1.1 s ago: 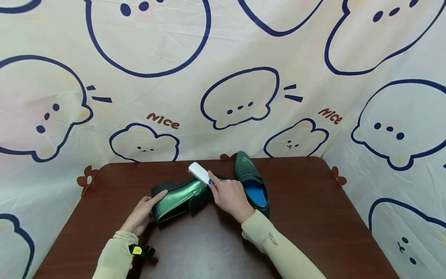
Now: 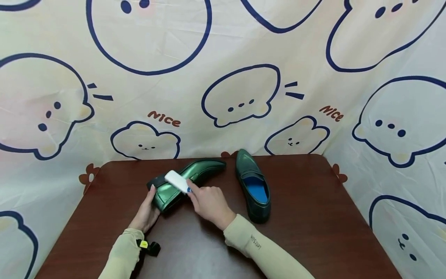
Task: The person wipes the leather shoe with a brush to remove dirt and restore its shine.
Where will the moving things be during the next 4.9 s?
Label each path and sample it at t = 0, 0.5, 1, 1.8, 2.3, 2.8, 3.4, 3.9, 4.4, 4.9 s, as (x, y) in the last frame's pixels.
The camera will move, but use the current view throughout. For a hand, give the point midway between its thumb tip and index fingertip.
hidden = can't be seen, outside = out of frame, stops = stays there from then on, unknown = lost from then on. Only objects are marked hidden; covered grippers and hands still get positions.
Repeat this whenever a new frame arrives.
white and blue shoe brush: (187, 189) (169, 205) (190, 188) (198, 182) (176, 206) (203, 179) (186, 194) (202, 181) (204, 181) (190, 195)
right hand: (182, 188) (166, 202) (184, 188) (193, 180) (174, 202) (199, 178) (182, 193) (197, 180) (199, 180) (187, 194)

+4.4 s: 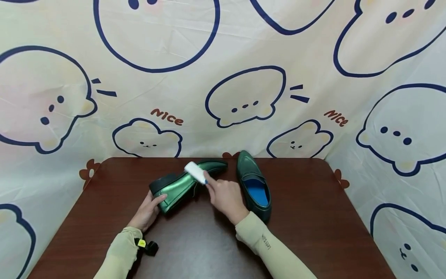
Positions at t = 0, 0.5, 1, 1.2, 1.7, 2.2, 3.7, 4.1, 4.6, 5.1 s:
white and blue shoe brush: (205, 181) (191, 195) (208, 178) (207, 178) (193, 186) (211, 175) (198, 183) (211, 175) (211, 173) (222, 172)
right hand: (200, 180) (188, 193) (204, 178) (204, 178) (190, 183) (208, 173) (195, 180) (208, 173) (207, 171) (217, 170)

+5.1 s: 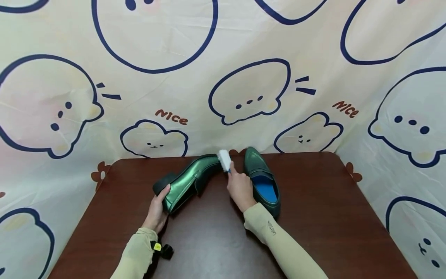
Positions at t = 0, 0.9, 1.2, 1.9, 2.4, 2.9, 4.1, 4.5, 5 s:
white and blue shoe brush: (229, 170) (231, 170) (220, 170) (227, 169) (215, 169) (218, 170) (231, 172) (236, 165) (286, 154)
right hand: (223, 168) (226, 168) (215, 168) (223, 167) (212, 166) (216, 167) (227, 169) (231, 161) (280, 152)

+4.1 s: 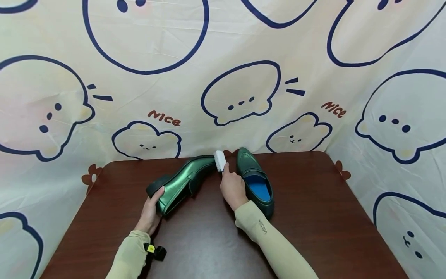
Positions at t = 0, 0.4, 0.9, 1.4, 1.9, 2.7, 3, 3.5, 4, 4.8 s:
green leather loafer: (183, 183) (182, 182) (182, 182) (183, 182) (184, 182) (182, 182) (183, 180) (184, 175) (206, 184) (226, 183)
white and blue shoe brush: (223, 170) (227, 163) (274, 152) (302, 164) (305, 174) (305, 175) (305, 176) (303, 174) stops
left hand: (159, 186) (159, 186) (159, 186) (159, 186) (157, 185) (156, 194) (163, 193) (159, 187) (184, 189) (215, 194)
right hand: (220, 170) (224, 161) (271, 152) (301, 162) (303, 175) (301, 176) (301, 176) (299, 168) (283, 167) (262, 179)

